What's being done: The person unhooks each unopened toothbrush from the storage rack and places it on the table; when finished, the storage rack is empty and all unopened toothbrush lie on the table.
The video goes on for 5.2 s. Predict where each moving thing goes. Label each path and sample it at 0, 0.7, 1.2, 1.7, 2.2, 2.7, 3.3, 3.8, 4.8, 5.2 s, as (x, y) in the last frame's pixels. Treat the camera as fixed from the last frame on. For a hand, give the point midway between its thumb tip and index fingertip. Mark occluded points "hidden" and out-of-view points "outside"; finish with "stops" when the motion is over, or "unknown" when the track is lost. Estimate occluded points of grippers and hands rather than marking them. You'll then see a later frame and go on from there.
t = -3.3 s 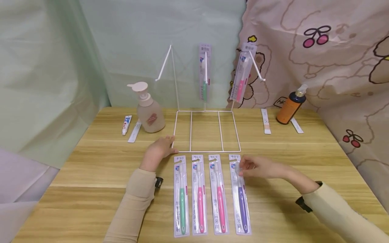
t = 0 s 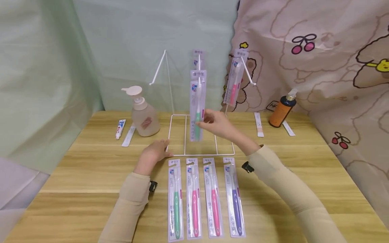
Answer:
packaged green toothbrush: (198, 105) (197, 118) (203, 138) (234, 163) (255, 189) (257, 193) (255, 194) (254, 195) stops
right hand: (191, 121) (191, 136) (200, 158) (232, 182) (250, 195) (251, 197) (251, 199) (254, 201) (254, 200) (256, 193)

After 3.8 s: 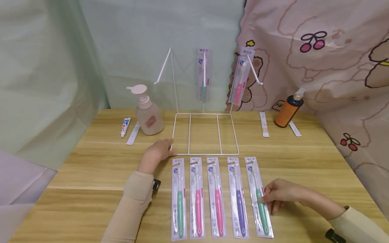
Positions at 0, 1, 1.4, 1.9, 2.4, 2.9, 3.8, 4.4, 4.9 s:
right hand: (258, 202) (258, 202) (261, 195) (242, 161) (220, 128) (207, 105) (196, 89) (197, 93) (196, 98)

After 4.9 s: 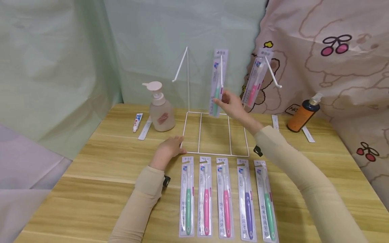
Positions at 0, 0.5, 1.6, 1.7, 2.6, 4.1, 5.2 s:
packaged green toothbrush: (218, 83) (217, 91) (219, 118) (220, 120) (232, 126) (289, 193) (287, 202)
right hand: (209, 98) (208, 108) (212, 139) (213, 141) (227, 154) (283, 198) (289, 208)

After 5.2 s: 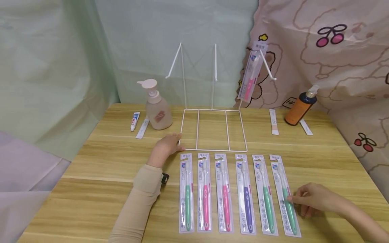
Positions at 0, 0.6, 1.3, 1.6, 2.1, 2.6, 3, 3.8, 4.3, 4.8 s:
packaged pink toothbrush: (253, 72) (253, 72) (253, 72) (252, 72) (252, 74) (257, 80) (261, 90) (267, 111) (267, 115) (277, 114)
right hand: (288, 202) (270, 153) (251, 98) (245, 87) (238, 86) (244, 94) (248, 105) (255, 130) (260, 134) (265, 135)

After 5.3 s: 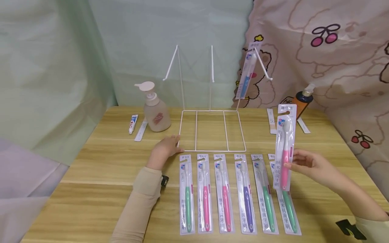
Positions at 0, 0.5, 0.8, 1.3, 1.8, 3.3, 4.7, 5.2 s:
packaged pink toothbrush: (284, 147) (303, 178) (306, 187) (302, 193) stops
packaged blue toothbrush: (248, 71) (248, 71) (248, 71) (248, 71) (248, 71) (248, 71) (252, 81) (255, 96)
right hand: (280, 162) (298, 183) (301, 189) (300, 197) (301, 196) (250, 99) (241, 98) (241, 115)

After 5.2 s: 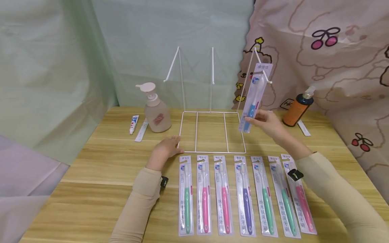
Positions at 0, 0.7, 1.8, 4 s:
packaged blue toothbrush: (255, 98) (261, 114) (265, 117) hidden
right hand: (241, 117) (248, 136) (256, 140) unknown

